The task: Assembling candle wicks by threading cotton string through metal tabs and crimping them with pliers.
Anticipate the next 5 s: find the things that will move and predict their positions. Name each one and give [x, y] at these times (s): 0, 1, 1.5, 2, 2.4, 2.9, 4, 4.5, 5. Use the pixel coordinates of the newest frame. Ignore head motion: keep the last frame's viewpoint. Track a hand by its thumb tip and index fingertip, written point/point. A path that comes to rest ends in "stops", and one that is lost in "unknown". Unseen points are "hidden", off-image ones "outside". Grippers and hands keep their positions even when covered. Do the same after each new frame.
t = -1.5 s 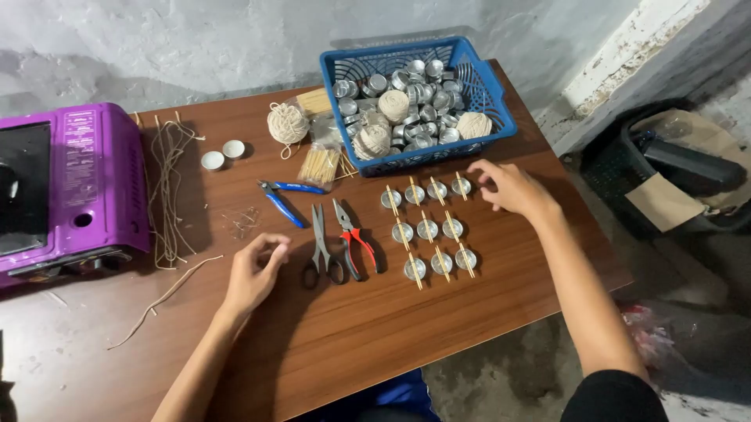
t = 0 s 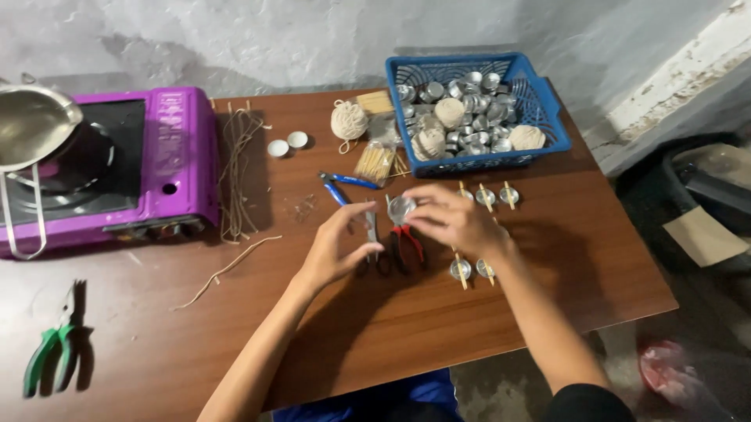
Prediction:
small aluminum tealight cup: [401, 210] [322, 271] stops
blue-handled wire cutters: [341, 184] [341, 184] [341, 184] [341, 184] [341, 184] [334, 186] [312, 215] [310, 221] [308, 220]
left hand: [385, 247]/[374, 202] [298, 217]/[283, 195] [293, 208]/[285, 198] [290, 210]/[285, 199] [285, 207]/[280, 201] [284, 206]/[272, 196] stops
right hand: [410, 222]/[408, 219] [323, 222]/[321, 211] [314, 211]/[313, 206] [313, 209]/[311, 206] [324, 197]/[323, 193] [341, 193]/[344, 175] [311, 205]/[312, 221] stops

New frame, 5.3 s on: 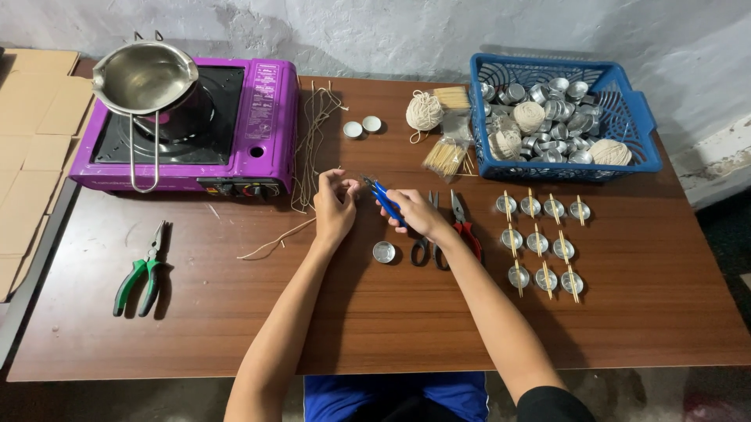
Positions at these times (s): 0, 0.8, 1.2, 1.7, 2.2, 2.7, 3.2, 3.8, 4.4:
blue-handled wire cutters: [384, 198] [407, 165] [399, 176] [392, 172] stops
left hand: [354, 185]/[342, 173] [354, 180]/[344, 171] [354, 176]/[352, 170] [351, 176]/[349, 168] [365, 182]/[362, 177] [382, 225]/[380, 214] [378, 228]/[380, 220] stops
right hand: [386, 192]/[380, 206] [406, 171]/[410, 163] [400, 190]/[414, 167] [381, 189]/[388, 187] [379, 193]/[377, 178] [446, 189]/[450, 182] [445, 183]/[442, 173] [447, 180]/[445, 171] [451, 175]/[448, 174]

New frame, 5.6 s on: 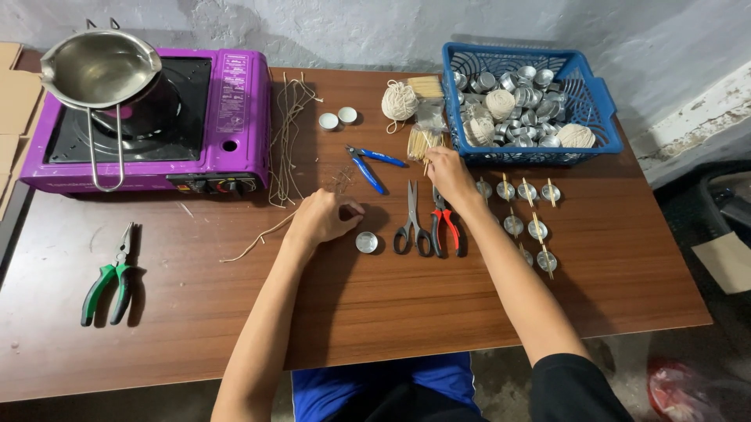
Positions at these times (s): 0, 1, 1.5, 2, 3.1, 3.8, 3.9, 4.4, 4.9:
left hand: [357, 220]/[360, 213] [356, 220]/[360, 212] [357, 220]/[360, 212] [356, 217]/[359, 212] [358, 221]/[360, 212] [358, 221]/[360, 212] [358, 221]/[360, 212] [359, 219]/[360, 209] [362, 206]/[362, 194]
right hand: [428, 166]/[423, 161] [426, 172]/[421, 168] [427, 173]/[420, 169] [657, 277]/[684, 280] [420, 164]/[417, 165] [419, 165]/[420, 168] [416, 173]/[419, 173] [418, 173]/[423, 175] [410, 180]/[414, 175]

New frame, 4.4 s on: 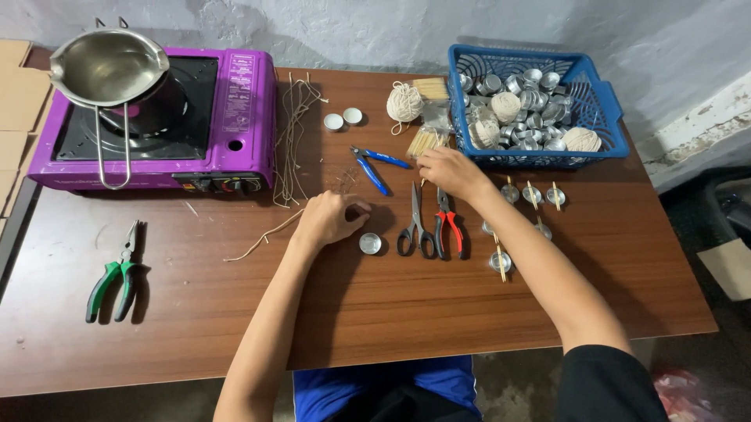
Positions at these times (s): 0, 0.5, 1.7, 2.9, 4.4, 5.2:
pair of wooden toothpicks: hidden [410, 180] [376, 186] [386, 193] stops
left hand: [363, 219]/[364, 209] [367, 206]/[366, 194] [377, 189]/[376, 182] [385, 197]/[384, 192] [393, 199]/[390, 195] [385, 197]/[384, 195]
right hand: [423, 173]/[428, 175] [414, 180]/[418, 175] [381, 189]/[378, 182] [389, 198]/[387, 188] stops

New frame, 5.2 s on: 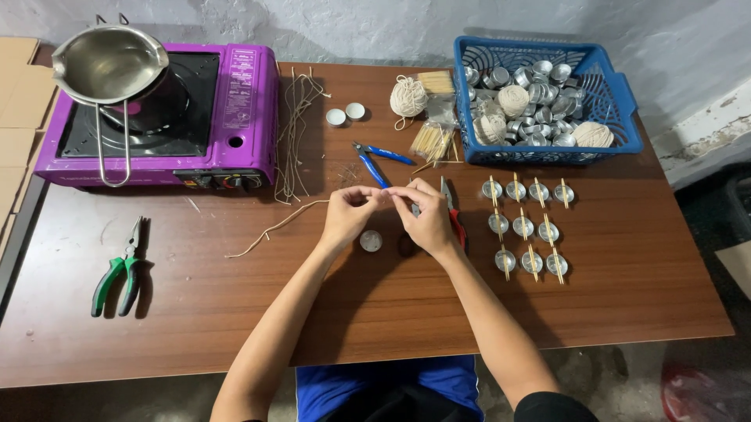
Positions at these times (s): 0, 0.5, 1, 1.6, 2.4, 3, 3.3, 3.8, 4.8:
left hand: [386, 194]/[385, 192] [390, 195]/[388, 195] [389, 198]/[384, 196] [392, 197]/[387, 197] [368, 200]/[365, 200] [382, 197]/[379, 194] [385, 206]/[382, 203] [376, 196]/[376, 194] [390, 193]/[394, 192]

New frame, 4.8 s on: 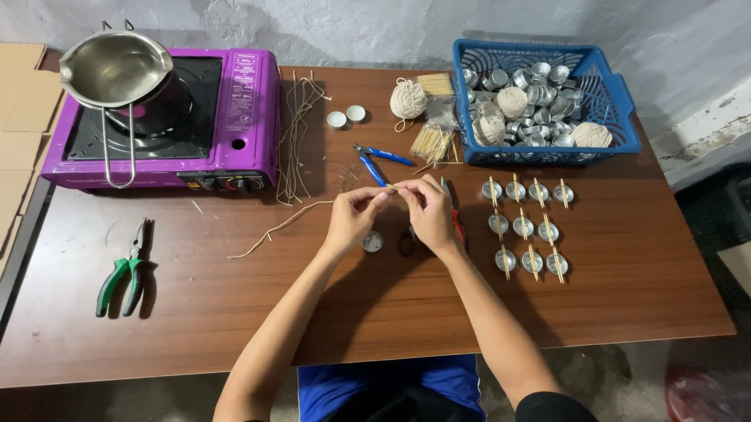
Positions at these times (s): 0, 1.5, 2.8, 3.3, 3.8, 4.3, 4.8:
red and black pliers: [454, 215] [454, 215] [454, 215] [448, 212] [450, 213] [449, 212] [423, 225]
pair of wooden toothpicks: [393, 190] [392, 191] [378, 180] [384, 188] [394, 189] stops
left hand: [391, 194]/[395, 193] [388, 194]/[387, 192] [379, 187]/[380, 187] [380, 193]/[380, 179] [389, 197]/[380, 181] [385, 194]/[372, 180] [389, 199]/[379, 185]
right hand: [399, 187]/[395, 187] [397, 193]/[390, 187] [398, 194]/[404, 181] [432, 234]/[457, 231] [435, 235]/[454, 234] [442, 232]/[460, 225] [439, 247]/[438, 251]

